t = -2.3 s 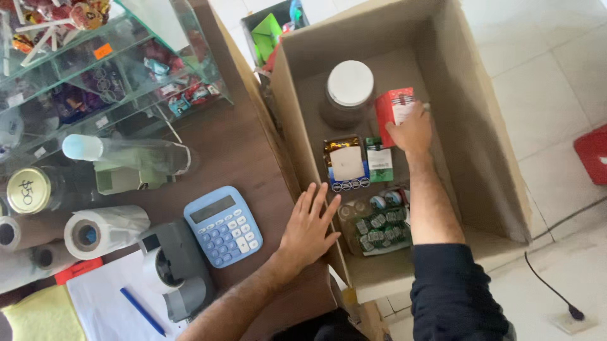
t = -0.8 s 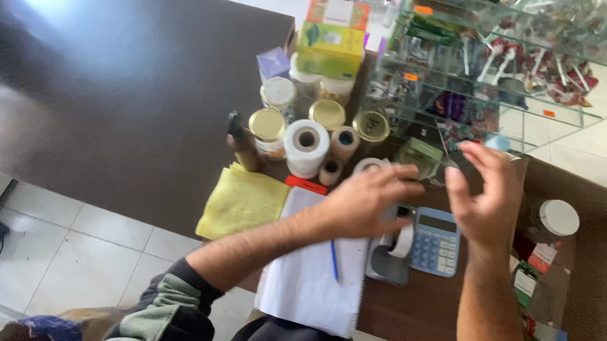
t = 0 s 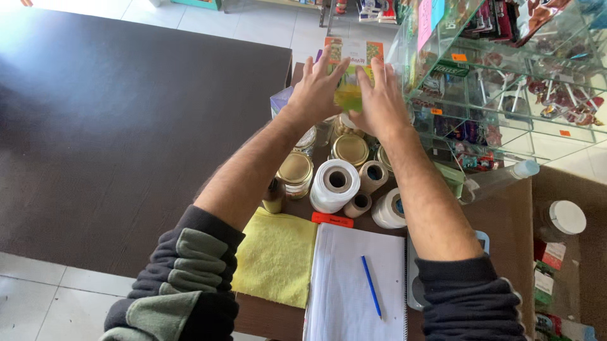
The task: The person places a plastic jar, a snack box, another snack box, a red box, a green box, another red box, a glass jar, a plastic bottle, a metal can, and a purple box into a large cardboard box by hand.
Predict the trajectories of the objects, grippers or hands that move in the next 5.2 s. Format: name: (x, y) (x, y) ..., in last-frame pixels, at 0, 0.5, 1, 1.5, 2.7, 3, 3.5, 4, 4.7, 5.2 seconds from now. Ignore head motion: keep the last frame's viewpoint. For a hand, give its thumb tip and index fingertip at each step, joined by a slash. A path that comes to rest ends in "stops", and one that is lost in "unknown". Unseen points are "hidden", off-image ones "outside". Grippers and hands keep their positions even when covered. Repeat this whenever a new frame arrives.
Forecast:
yellow-green tea box: (351, 89) (345, 91) (412, 166) outside (532, 298) (523, 277) (533, 280) stops
orange and white tea box: (354, 53) (354, 53) (354, 53) (354, 53) (354, 53) (354, 53) (354, 53) (354, 53) (354, 53) (348, 65)
left hand: (342, 112)/(348, 57) (326, 99)/(344, 68) (373, 177)/(417, 141) (553, 300)/outside (516, 295)/(536, 284) (523, 296)/(549, 286) (555, 307)/(568, 293) (551, 266)/(576, 237) (348, 110)/(348, 74) (338, 83)/(342, 42)
right hand: (347, 114)/(360, 65) (353, 112)/(356, 67) (414, 189)/(430, 148) (576, 327)/outside (517, 310)/(541, 297) (503, 287)/(523, 284) (553, 294)/(575, 285) (580, 262)/outside (356, 119)/(361, 86) (363, 84)/(359, 40)

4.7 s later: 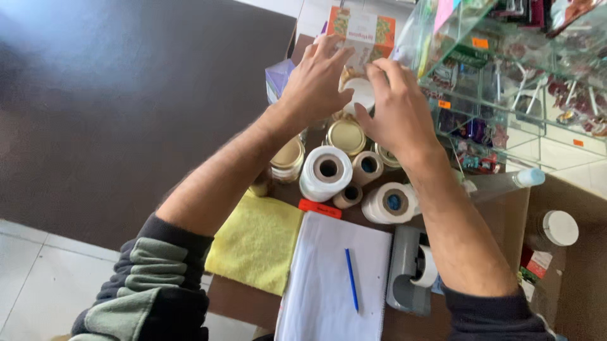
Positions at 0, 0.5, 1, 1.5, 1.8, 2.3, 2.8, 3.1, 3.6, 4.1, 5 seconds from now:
orange and white tea box: (360, 36) (355, 40) (354, 33) (454, 135) (586, 264) outside (604, 319) (569, 298) (535, 286) (540, 291) (540, 291)
left hand: (349, 92)/(353, 50) (342, 60)/(351, 13) (321, 36)/(349, 4) (402, 143)/(474, 98) (524, 260)/outside (579, 334)/outside (542, 328)/(583, 314) (521, 329)/(545, 308) (519, 334)/(538, 311) outside/(548, 325) (319, 278)/(325, 258)
right hand: (356, 102)/(365, 65) (369, 64)/(370, 12) (348, 67)/(373, 14) (438, 169)/(485, 103) (543, 274)/outside outside (588, 334)/outside (556, 305)/(583, 309) (519, 288)/(552, 281) (557, 287)/(572, 278) (367, 282)/(369, 263)

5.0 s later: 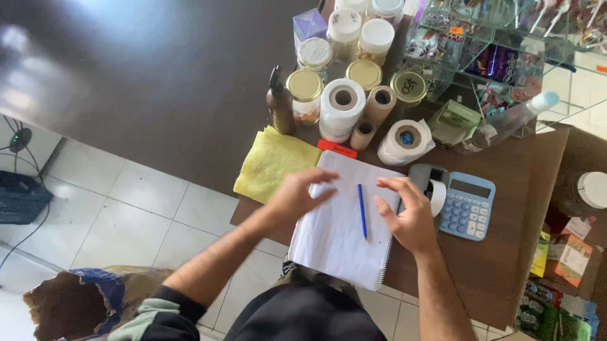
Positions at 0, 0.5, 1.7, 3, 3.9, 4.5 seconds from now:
glass jar with gold lid: (304, 94) (304, 94) (308, 96) (408, 170) outside outside
brown spray bottle: (280, 106) (280, 106) (277, 164) (273, 147) stops
left hand: (333, 195)/(340, 178) (267, 84)/(259, 73) (320, 126)/(305, 83) (394, 208)/(417, 136) outside (535, 311)/(560, 281)
right hand: (375, 196)/(379, 180) (322, 169)/(326, 152) (283, 163)/(294, 136) (369, 175)/(447, 181) outside outside

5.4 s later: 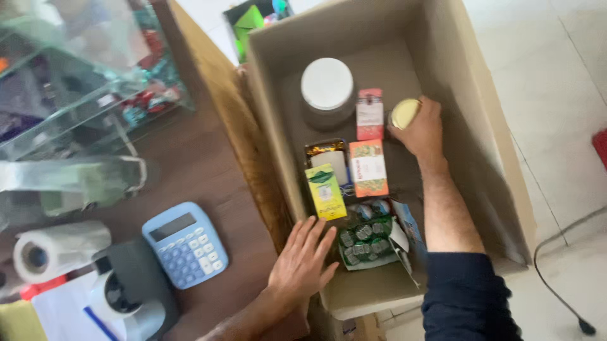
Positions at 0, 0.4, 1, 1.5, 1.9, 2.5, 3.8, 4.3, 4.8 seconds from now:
brown spray bottle: outside outside outside (3, 318) outside (207, 153) (160, 162) stops
left hand: (339, 264)/(334, 228) (341, 263)/(339, 234) outside/(1, 338) (25, 340)/outside outside outside/(43, 331) outside outside outside
right hand: (390, 129)/(420, 100) (388, 117)/(411, 85) (26, 328)/(3, 311) outside outside (192, 187)/(204, 163) (100, 236)/(102, 225) outside outside

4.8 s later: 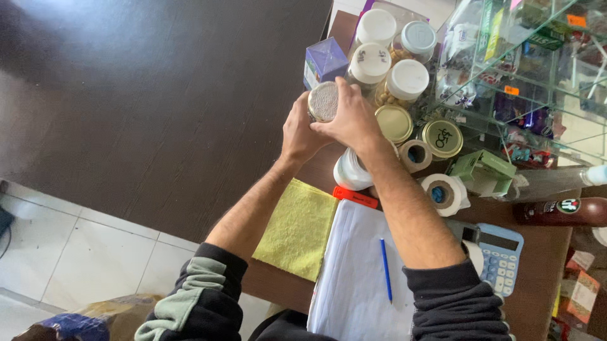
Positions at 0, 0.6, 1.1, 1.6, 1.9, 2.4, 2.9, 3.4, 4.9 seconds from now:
glass jar with patterned silver lid: (324, 102) (435, 169) outside outside outside outside outside outside outside
left hand: (340, 134)/(312, 89) (431, 205)/(404, 131) outside outside outside outside outside outside (422, 280)/(429, 255)
right hand: (316, 127)/(338, 79) (395, 204)/(466, 124) outside outside outside outside outside (594, 245)/outside (434, 204)/(452, 173)

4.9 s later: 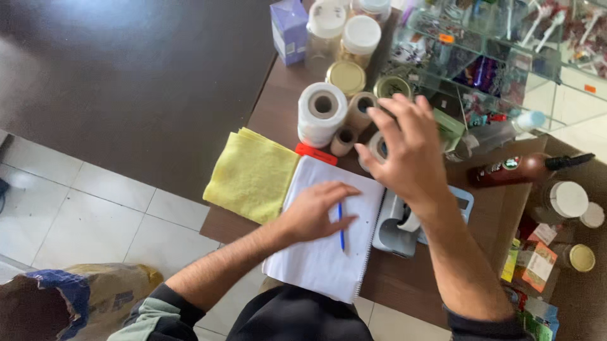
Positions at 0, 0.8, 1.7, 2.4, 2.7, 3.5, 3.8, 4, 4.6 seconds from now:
purple tea box: (289, 30) (277, 28) (293, 86) outside (583, 337) (511, 316) (493, 314) (521, 324) hidden
left hand: (354, 218)/(360, 195) (285, 151)/(279, 132) (289, 132)/(274, 77) (484, 340)/(512, 302) outside/(497, 326) (461, 337)/(481, 324) (468, 340)/(479, 330) outside/(494, 330) (370, 189)/(379, 155)
right hand: (358, 140)/(369, 107) (290, 39)/outside (289, 134)/(295, 57) outside (549, 338)/(582, 320) (505, 317)/(524, 305) (493, 315)/(499, 304) (516, 296)/(526, 284) (403, 153)/(416, 124)

